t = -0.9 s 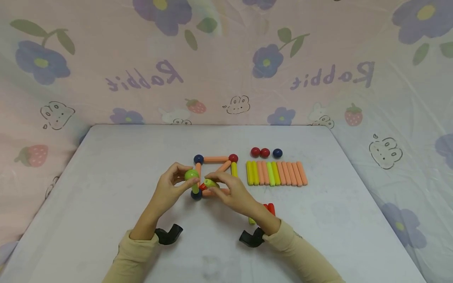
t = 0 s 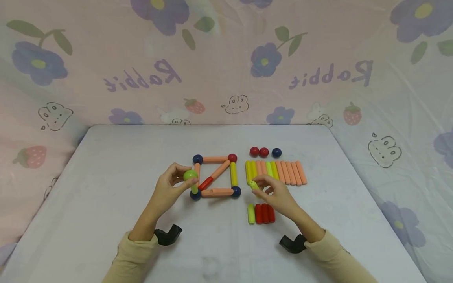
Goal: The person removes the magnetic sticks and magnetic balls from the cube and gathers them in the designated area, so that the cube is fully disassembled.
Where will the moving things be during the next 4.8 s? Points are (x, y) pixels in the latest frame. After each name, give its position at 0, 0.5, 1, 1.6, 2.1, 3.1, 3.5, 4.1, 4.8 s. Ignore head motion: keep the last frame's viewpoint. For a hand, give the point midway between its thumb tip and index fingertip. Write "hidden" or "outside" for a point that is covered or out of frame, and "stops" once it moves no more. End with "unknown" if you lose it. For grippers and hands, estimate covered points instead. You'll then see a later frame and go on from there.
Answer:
short lime-green magnetic stick: (255, 186) (270, 201) (278, 209) (277, 213) stops
long peach magnetic stick: (222, 190) (222, 190) (222, 190) (222, 190) (222, 190) (222, 188) (229, 185) (240, 178) (266, 174)
right hand: (254, 188) (270, 198) (276, 206) (277, 205) (246, 196) (228, 192) (230, 191) (240, 184) (269, 181)

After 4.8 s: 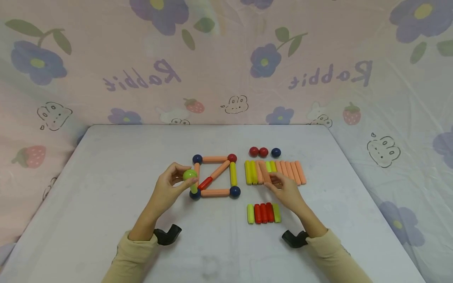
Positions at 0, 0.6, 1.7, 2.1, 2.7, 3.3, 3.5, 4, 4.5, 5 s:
long peach magnetic stick: (265, 174) (297, 169) (306, 172) stops
green magnetic ball: (190, 176) (190, 176) (189, 176) (190, 177) (190, 176) (191, 178) (189, 178) (192, 176) (208, 170) (244, 162)
left hand: (195, 177) (194, 176) (195, 176) (196, 177) (196, 179) (195, 186) (193, 187) (195, 187) (197, 187) (197, 190)
right hand: (269, 180) (303, 176) (311, 178) (307, 176) (250, 183) (196, 180) (190, 179) (191, 176) (207, 171) (243, 162)

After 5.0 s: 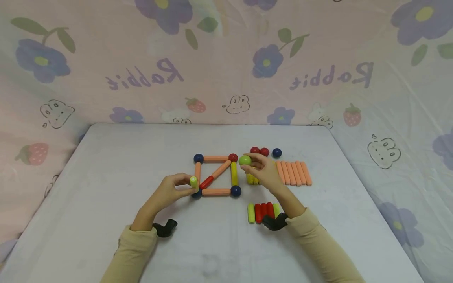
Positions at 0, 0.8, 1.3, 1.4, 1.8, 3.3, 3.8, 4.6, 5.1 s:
green magnetic ball: (245, 161) (285, 149) (288, 151) stops
long lime-green magnetic stick: (195, 184) (194, 185) (194, 185) (194, 185) (194, 185) (194, 185) (194, 184) (217, 179) (239, 177)
right hand: (245, 161) (285, 150) (290, 151) (289, 151) (289, 152) (202, 187) (193, 186) (216, 179) (240, 174)

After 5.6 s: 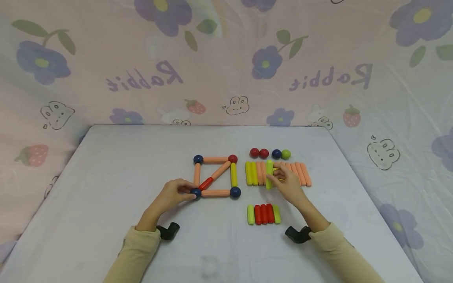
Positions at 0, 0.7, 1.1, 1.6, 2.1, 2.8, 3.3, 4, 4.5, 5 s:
long lime-green magnetic stick: (269, 175) (296, 172) (308, 171) (313, 173) stops
dark blue magnetic ball: (235, 193) (235, 193) (235, 193) (235, 193) (235, 193) (235, 193) (234, 191) (225, 190) (226, 189) (234, 175)
long peach magnetic stick: (216, 193) (216, 193) (216, 193) (216, 193) (216, 193) (216, 193) (214, 193) (206, 192) stops
long yellow magnetic stick: (234, 175) (234, 175) (234, 175) (234, 175) (234, 175) (234, 175) (231, 175) (225, 172) stops
magnetic stick-and-ball frame: (214, 176) (215, 176) (215, 176) (214, 176) (215, 176) (215, 176) (212, 176) (206, 175) stops
left hand: (197, 194) (197, 194) (197, 194) (197, 194) (197, 193) (197, 193) (195, 194) (189, 194) stops
right hand: (272, 172) (300, 168) (311, 167) (316, 170) (315, 172) (273, 181) (234, 192) (222, 192) (223, 193) (232, 176)

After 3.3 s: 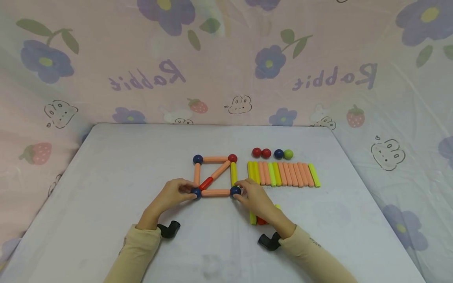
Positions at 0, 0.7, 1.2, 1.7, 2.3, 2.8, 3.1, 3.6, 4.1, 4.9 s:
dark blue magnetic ball: (236, 191) (227, 190) (228, 189) (237, 175) (244, 155) (247, 151) stops
long peach magnetic stick: (216, 193) (208, 192) (208, 192) (208, 192) (208, 192) (208, 192) (208, 192) (208, 192) (208, 192) (204, 193)
right hand: (236, 192) (224, 192) (225, 193) (234, 176) (244, 156) (247, 151) (247, 151) (248, 150) (223, 174) (201, 195)

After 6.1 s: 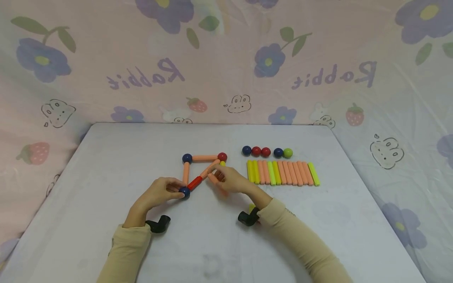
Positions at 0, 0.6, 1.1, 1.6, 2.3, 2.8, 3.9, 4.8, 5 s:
long peach magnetic stick: (218, 184) (238, 173) (244, 170) stops
long yellow magnetic stick: (222, 164) (222, 174) (222, 174) (222, 174) (222, 174) (221, 175) (239, 173) stops
right hand: (212, 180) (237, 165) (243, 163) (245, 164) (224, 167) (223, 166) (236, 163) (220, 178) (208, 193)

